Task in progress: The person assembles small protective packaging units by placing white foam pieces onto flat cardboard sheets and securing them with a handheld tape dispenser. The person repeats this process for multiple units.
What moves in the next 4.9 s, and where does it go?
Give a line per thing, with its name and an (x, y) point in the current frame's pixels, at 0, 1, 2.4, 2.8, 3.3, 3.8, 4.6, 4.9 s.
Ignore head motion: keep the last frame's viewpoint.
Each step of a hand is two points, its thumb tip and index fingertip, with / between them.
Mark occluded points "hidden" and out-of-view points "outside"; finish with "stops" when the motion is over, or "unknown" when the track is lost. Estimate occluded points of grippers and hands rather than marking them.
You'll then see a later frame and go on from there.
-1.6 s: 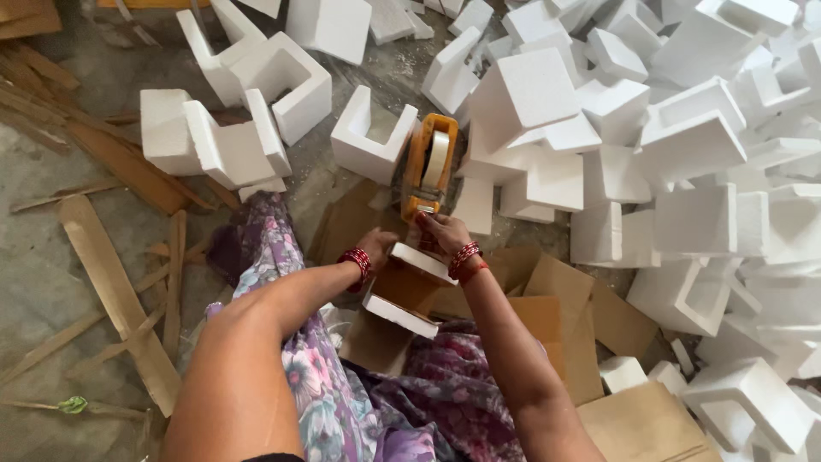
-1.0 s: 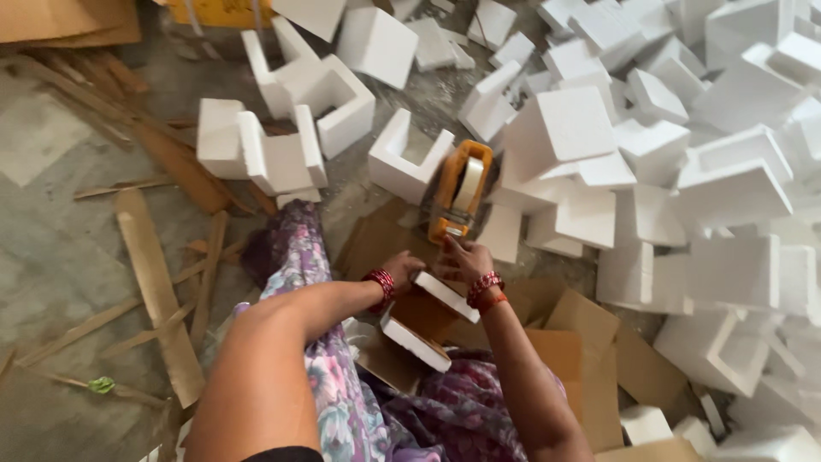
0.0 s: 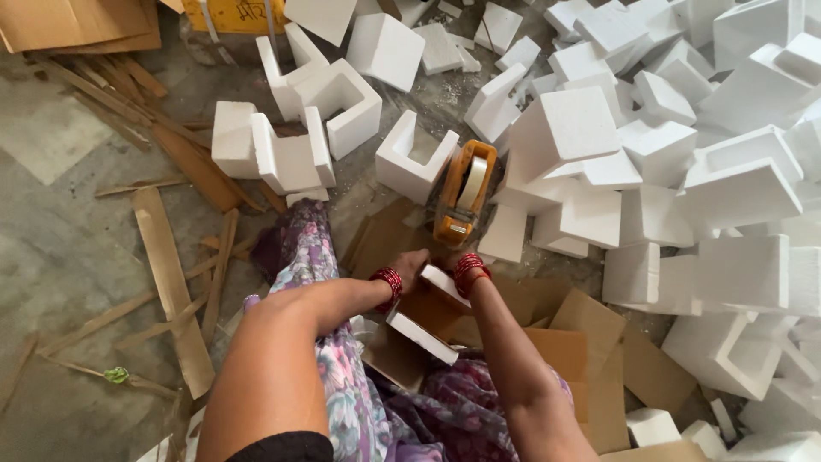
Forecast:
white foam U-piece wrapped in brown cardboard: (431, 314) (431, 317) (427, 284) (424, 286) (424, 278) (426, 280) (428, 283) (423, 287)
left hand: (426, 274)/(426, 263) (417, 275)/(432, 268) (414, 275)/(417, 236) (435, 255)/(444, 251) (419, 254)/(437, 237) (419, 256)/(444, 245) (422, 259)/(445, 251) (421, 262)/(444, 256)
right hand: (441, 253)/(443, 258) (454, 269)/(453, 267) (457, 289)/(452, 291) (446, 275)/(462, 240) (443, 269)/(451, 249) (473, 216)/(472, 224) (443, 298)/(445, 296) (447, 279)/(460, 278)

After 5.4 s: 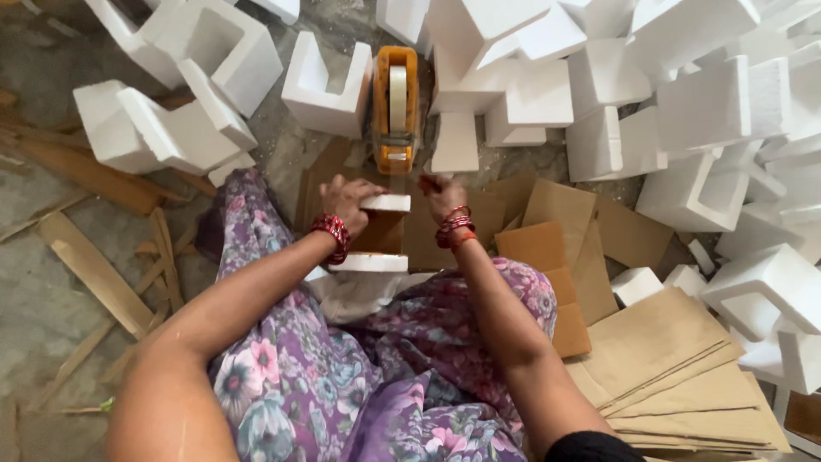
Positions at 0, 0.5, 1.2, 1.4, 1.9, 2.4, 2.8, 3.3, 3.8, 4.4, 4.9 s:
white foam U-piece wrapped in brown cardboard: (376, 234) (375, 239) (379, 241) (372, 240) (380, 229) (403, 221) (403, 218) (407, 224) (408, 225) (412, 245) (408, 244)
left hand: (357, 207)/(384, 192) (361, 213)/(384, 198) (361, 213)/(376, 201) (356, 210)/(371, 198) (354, 197)/(357, 182) (379, 197)/(385, 173) (378, 194)/(394, 173) (379, 204)/(401, 179) (380, 185)/(389, 176) (392, 215)/(392, 197) (394, 219)/(393, 202)
right hand: (422, 179)/(420, 176) (398, 159)/(397, 168) (405, 217)/(409, 206) (409, 206)/(413, 186) (416, 217)/(421, 200) (401, 128)/(403, 143) (397, 213)/(397, 218) (394, 223)/(393, 208) (409, 219)/(403, 213) (388, 152)/(387, 160) (391, 147)/(387, 155)

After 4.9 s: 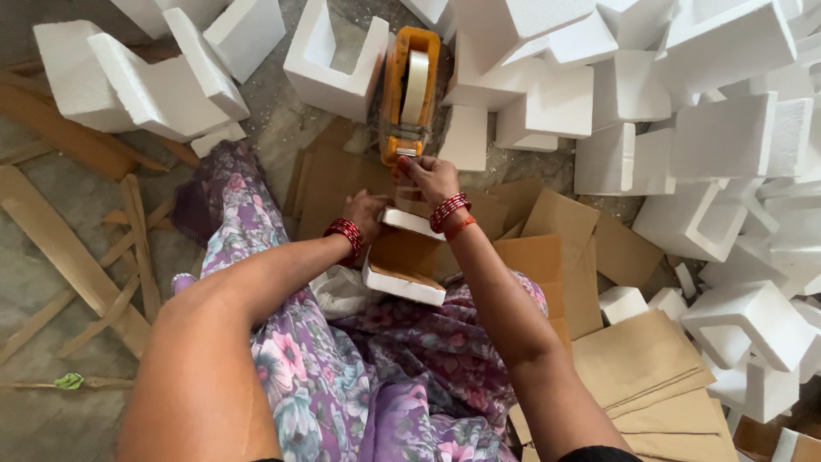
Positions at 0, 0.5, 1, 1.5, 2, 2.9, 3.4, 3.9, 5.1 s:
white foam U-piece wrapped in brown cardboard: (408, 257) (410, 256) (411, 252) (412, 258) (414, 247) (396, 219) (405, 216) (399, 224) (382, 271)
left hand: (397, 229)/(396, 211) (397, 227)/(394, 204) (397, 224)/(397, 199) (389, 233)/(387, 218) (383, 224)/(390, 206) (383, 192)/(389, 171) (385, 199)/(391, 177) (381, 205)/(388, 184) (372, 262)/(388, 241)
right hand: (406, 156)/(399, 163) (409, 206)/(414, 205) (414, 209)/(420, 204) (414, 204)/(417, 186) (446, 258)/(460, 217) (409, 210)/(406, 203) (393, 220)/(401, 203) (389, 260)/(382, 245) (386, 228)/(393, 226)

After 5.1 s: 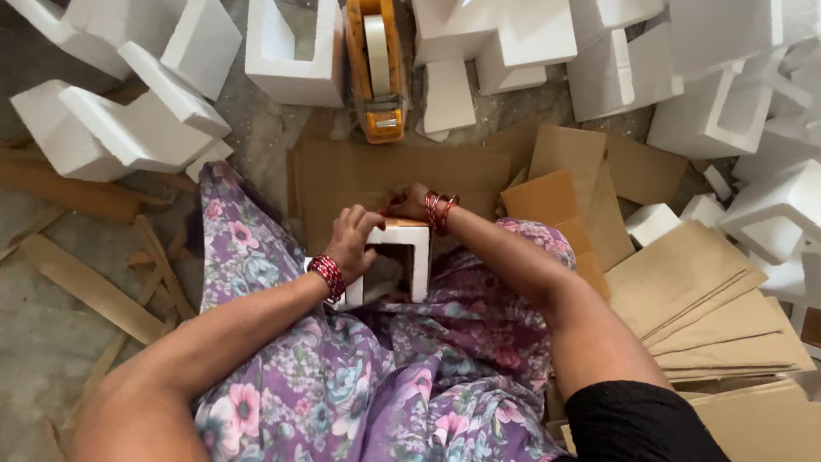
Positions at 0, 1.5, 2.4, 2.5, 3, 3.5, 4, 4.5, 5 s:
white foam U-piece wrapped in brown cardboard: (389, 257) (392, 219) (774, 126) hidden hidden hidden hidden hidden hidden
white foam U-piece: hidden hidden hidden hidden (796, 224) (805, 135) outside (522, 160) (522, 172)
white foam U-piece: hidden hidden hidden hidden outside outside (805, 312) stops
left hand: (373, 251)/(382, 226) (367, 217)/(358, 194) (329, 215)/(323, 199) (333, 228)/(329, 213) (323, 236)/(326, 217) (323, 222)/(328, 206) (331, 227)/(342, 210) (394, 237)/(392, 225) (427, 275)/(425, 272)
right hand: (384, 214)/(391, 211) (371, 219)/(371, 213) (734, 216)/(769, 206) outside outside (760, 175)/(769, 170) outside (507, 195)/(522, 178) (500, 197)/(526, 173)

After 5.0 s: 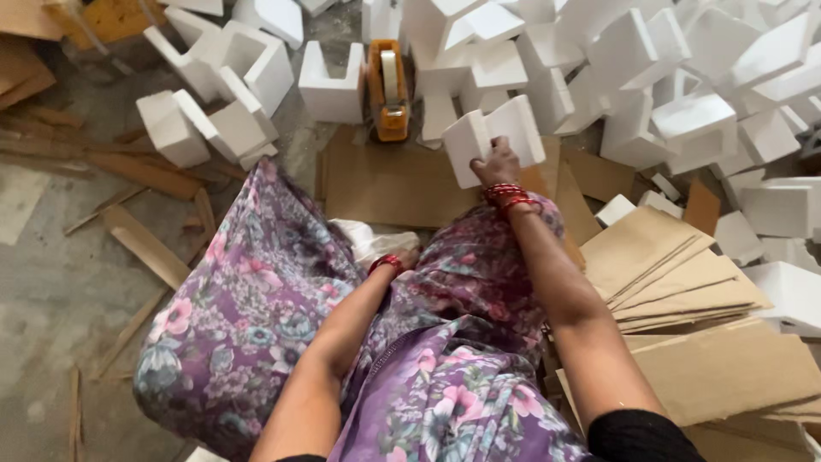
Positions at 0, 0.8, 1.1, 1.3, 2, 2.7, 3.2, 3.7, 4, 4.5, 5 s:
white foam U-piece: (493, 141) (447, 172) (445, 173) (432, 159) (422, 152) (398, 158) (399, 160) (398, 157) (396, 159) (388, 164) (385, 155)
long tan cardboard strip: (404, 189) (404, 189) (391, 184) (384, 168) (383, 174) (428, 168) (439, 174) (438, 172) (435, 169) (426, 170) (430, 163)
left hand: (422, 248)/(420, 252) (346, 193)/(322, 183) (340, 168)/(325, 165) (326, 161)/(318, 162) (328, 168)/(312, 154) (379, 164)/(363, 145) (386, 165)/(365, 142) (385, 163)/(366, 139) (387, 164)/(367, 144) (356, 178)/(341, 161) (367, 187)/(377, 134)
right hand: (477, 159)/(495, 142) (413, 176)/(436, 155) (410, 169)/(435, 156) (404, 160)/(427, 147) (386, 151)/(408, 137) (374, 149)/(373, 153) (476, 170)/(478, 171) (474, 167)/(474, 172) (428, 155)/(429, 152) (415, 150)/(405, 125) (406, 141)/(392, 107)

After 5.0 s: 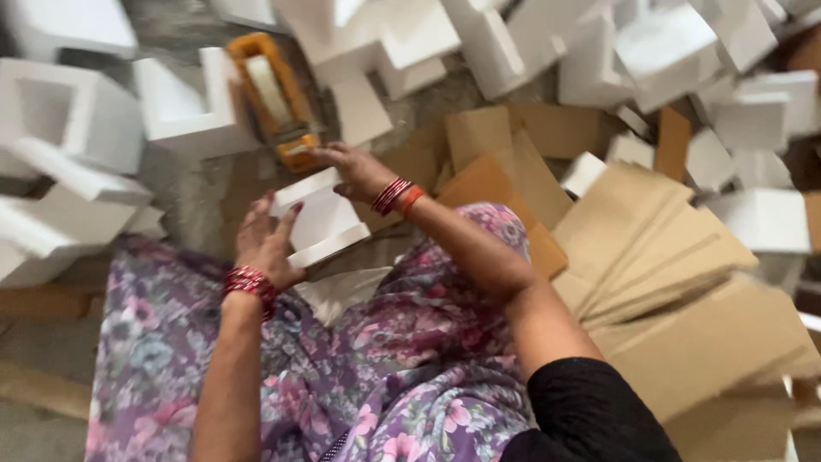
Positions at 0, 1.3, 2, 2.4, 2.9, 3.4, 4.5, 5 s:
white foam U-piece: (319, 218) (322, 205) (321, 203) (325, 204) (320, 206) (300, 223) (335, 241) (326, 212)
creased orange-brown cardboard sheet: (507, 212) (507, 212) (497, 210) (524, 212) (409, 148) (331, 191) (335, 195) (334, 209)
left hand: (308, 274)/(300, 203) (306, 260)/(304, 191) (308, 261)/(305, 200) (310, 262)/(306, 202) (311, 265)/(301, 189) (318, 254)/(300, 185) (293, 200)/(284, 183) (293, 199)/(291, 191)
right hand: (341, 191)/(310, 155) (491, 242)/(503, 211) (492, 236)/(493, 204) (503, 224)/(513, 187) (384, 154)/(413, 79) (342, 187)/(360, 153) (351, 194)/(346, 191) (346, 204)/(341, 196)

